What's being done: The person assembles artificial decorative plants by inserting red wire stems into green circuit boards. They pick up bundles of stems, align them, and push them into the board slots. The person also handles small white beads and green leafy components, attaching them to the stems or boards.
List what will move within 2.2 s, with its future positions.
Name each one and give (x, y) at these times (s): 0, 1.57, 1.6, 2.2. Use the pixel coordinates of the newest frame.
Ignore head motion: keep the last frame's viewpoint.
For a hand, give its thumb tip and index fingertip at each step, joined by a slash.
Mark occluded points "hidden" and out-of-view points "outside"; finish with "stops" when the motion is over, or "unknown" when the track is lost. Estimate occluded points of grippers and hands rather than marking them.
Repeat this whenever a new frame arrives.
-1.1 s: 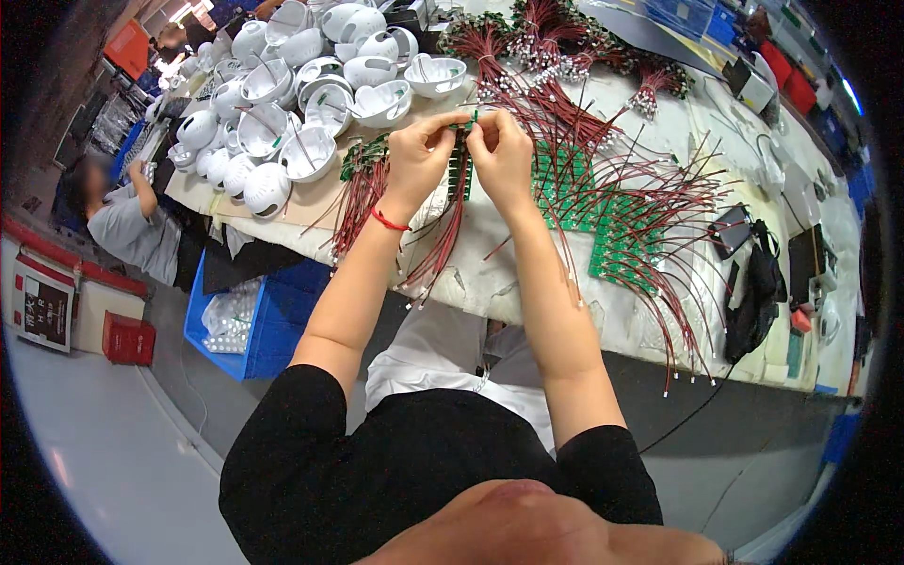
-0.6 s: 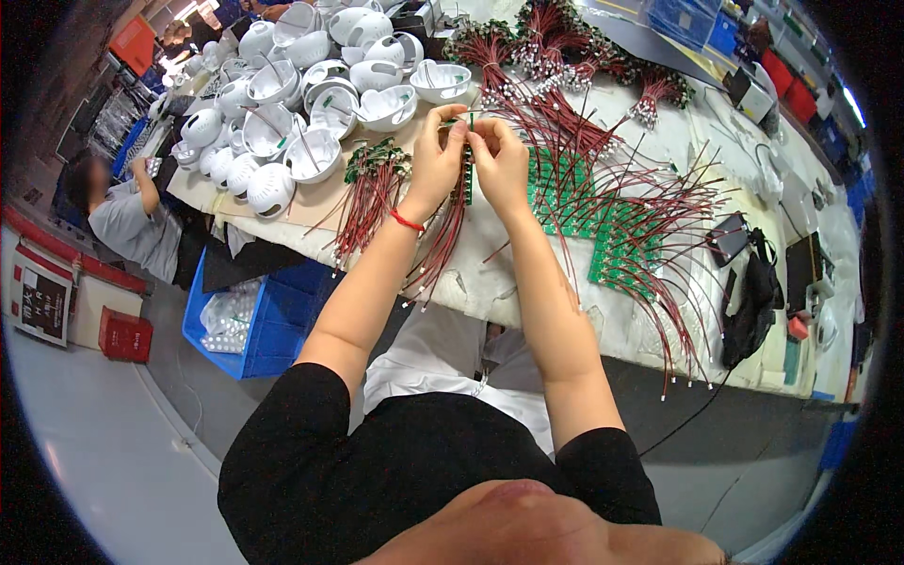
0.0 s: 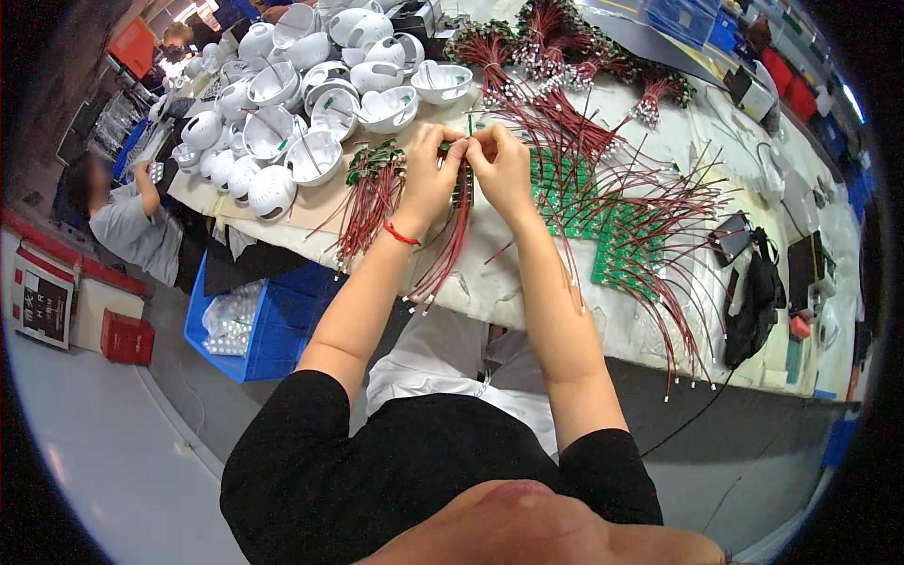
left hand: (466, 142)/(459, 139) (443, 152)/(454, 146) (443, 152)/(454, 145) (437, 166)/(441, 160)
right hand: (472, 141)/(478, 143) (457, 159)/(459, 157) (457, 159)/(459, 157) (459, 166)/(461, 163)

